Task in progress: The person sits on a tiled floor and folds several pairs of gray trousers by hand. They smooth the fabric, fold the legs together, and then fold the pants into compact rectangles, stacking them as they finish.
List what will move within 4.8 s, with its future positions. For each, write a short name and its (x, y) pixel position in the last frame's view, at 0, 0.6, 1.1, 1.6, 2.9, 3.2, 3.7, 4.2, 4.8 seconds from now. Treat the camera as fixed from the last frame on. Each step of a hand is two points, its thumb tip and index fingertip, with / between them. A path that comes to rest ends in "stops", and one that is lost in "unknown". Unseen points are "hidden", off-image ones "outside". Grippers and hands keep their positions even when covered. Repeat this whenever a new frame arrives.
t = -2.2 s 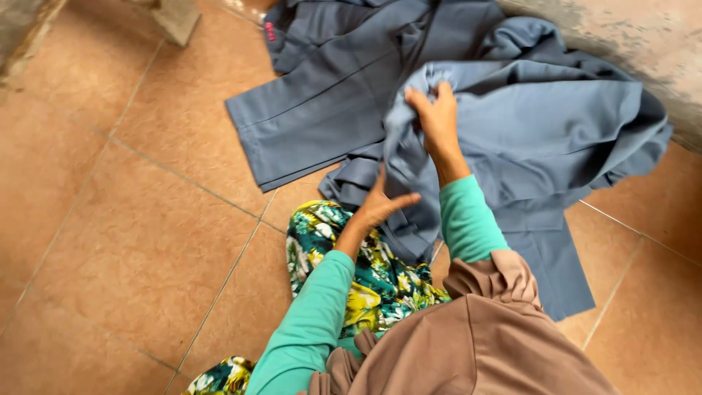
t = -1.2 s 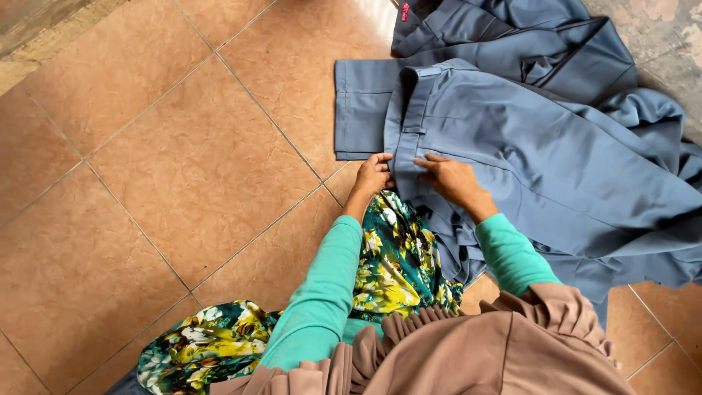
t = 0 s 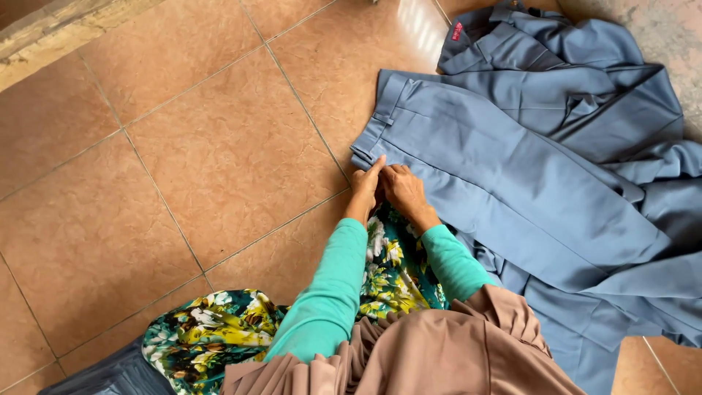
gray trousers: (521, 192) (415, 160) (308, 179) (286, 197) (193, 234) (152, 245) (182, 250) (189, 244) (199, 247)
left hand: (388, 152)/(378, 166) (275, 181)/(276, 189) (184, 249)/(188, 260) (219, 256)/(235, 266) (184, 244)/(218, 239) (125, 248)/(155, 239) (166, 285)/(189, 286) (179, 272)/(156, 271) (202, 212)/(198, 208)
right hand: (381, 178)/(382, 173) (332, 206)/(309, 185) (286, 242)/(257, 230) (261, 262)/(241, 246) (311, 234)/(308, 231) (318, 201)/(307, 194) (310, 258)/(306, 239) (324, 219)/(338, 197) (326, 190)/(330, 184)

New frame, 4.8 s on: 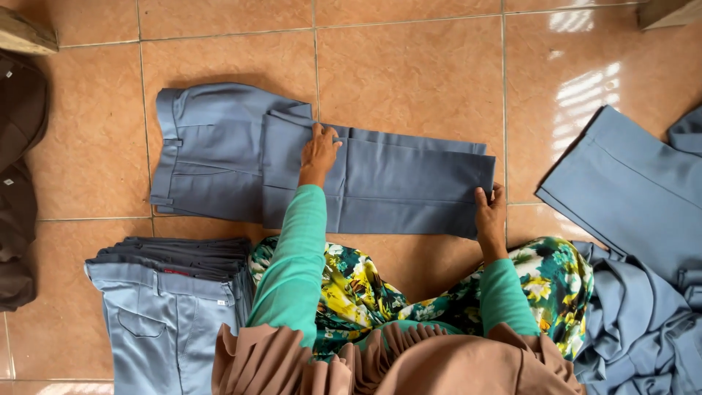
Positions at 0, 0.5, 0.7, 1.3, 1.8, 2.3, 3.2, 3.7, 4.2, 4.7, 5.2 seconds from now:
gray trousers: (324, 176) (324, 170) (325, 165) (328, 167) (321, 165) (328, 165) (355, 174) (350, 179) (334, 173) (331, 168) (336, 174)
left hand: (339, 143)/(336, 136) (336, 128)/(331, 127) (338, 126)/(332, 126) (339, 128)/(333, 127) (393, 160)/(392, 142) (346, 148)/(340, 127) (422, 190)/(415, 173) (423, 181)/(434, 179) (357, 194)/(342, 179) (385, 180)/(381, 158) (364, 227)/(352, 205)
right hand: (481, 188)/(486, 184) (477, 179)/(484, 180) (474, 179)/(486, 180) (486, 162)/(495, 167) (459, 161)/(479, 146) (458, 167)/(468, 148) (544, 195)/(555, 183) (448, 194)/(471, 167) (433, 195)/(443, 181) (441, 182)/(452, 162) (467, 216)/(492, 198)

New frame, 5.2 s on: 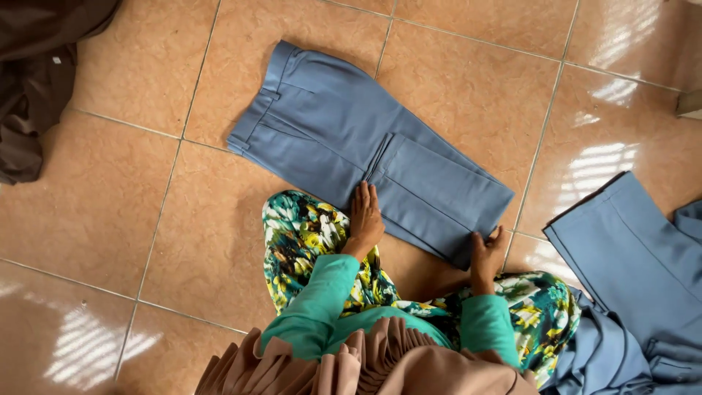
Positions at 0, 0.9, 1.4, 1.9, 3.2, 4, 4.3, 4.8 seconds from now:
gray trousers: (367, 151) (423, 173) (423, 171) (423, 173) (433, 171) (434, 187) (386, 190) (427, 157)
left hand: (378, 209)/(374, 184) (437, 245)/(432, 249) (391, 186)/(385, 189) (356, 167)/(334, 159) (403, 185)/(398, 161) (403, 205)/(376, 194) (385, 195)/(366, 183) (433, 217)/(427, 229)
right hand: (475, 230)/(504, 220) (467, 178)/(483, 155) (431, 229)/(438, 202) (430, 237)/(434, 209) (427, 218)/(442, 197) (434, 257)/(455, 216) (417, 250)/(414, 232) (440, 225)/(446, 216)

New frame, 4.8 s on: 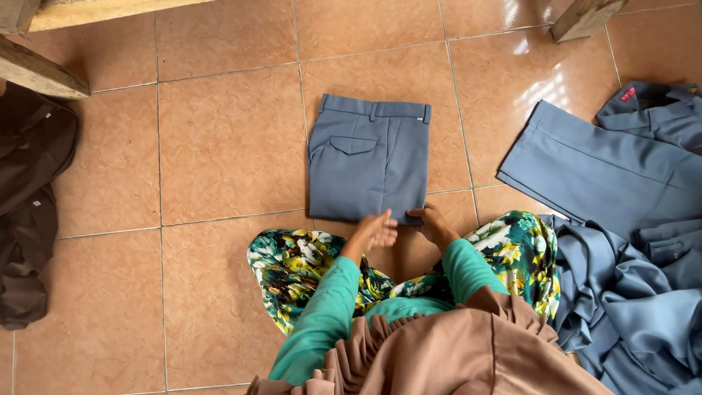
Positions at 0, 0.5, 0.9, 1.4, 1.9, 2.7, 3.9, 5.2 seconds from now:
gray trousers: (369, 160) (387, 173) (385, 177) (374, 167) (377, 169) (375, 172) (194, 217) (171, 311)
left hand: (389, 206)/(393, 220) (327, 211)/(319, 205) (340, 214)/(332, 211) (334, 215)/(333, 218) (333, 222)/(313, 202) (402, 226)/(394, 235) (171, 286)/(174, 271) (215, 297)/(189, 295)
right hand: (404, 211)/(408, 202) (427, 223)/(436, 212) (379, 155)/(382, 143) (338, 116)/(346, 116) (374, 129)/(380, 122) (405, 227)/(411, 227) (215, 152)/(224, 132) (224, 280)/(204, 263)

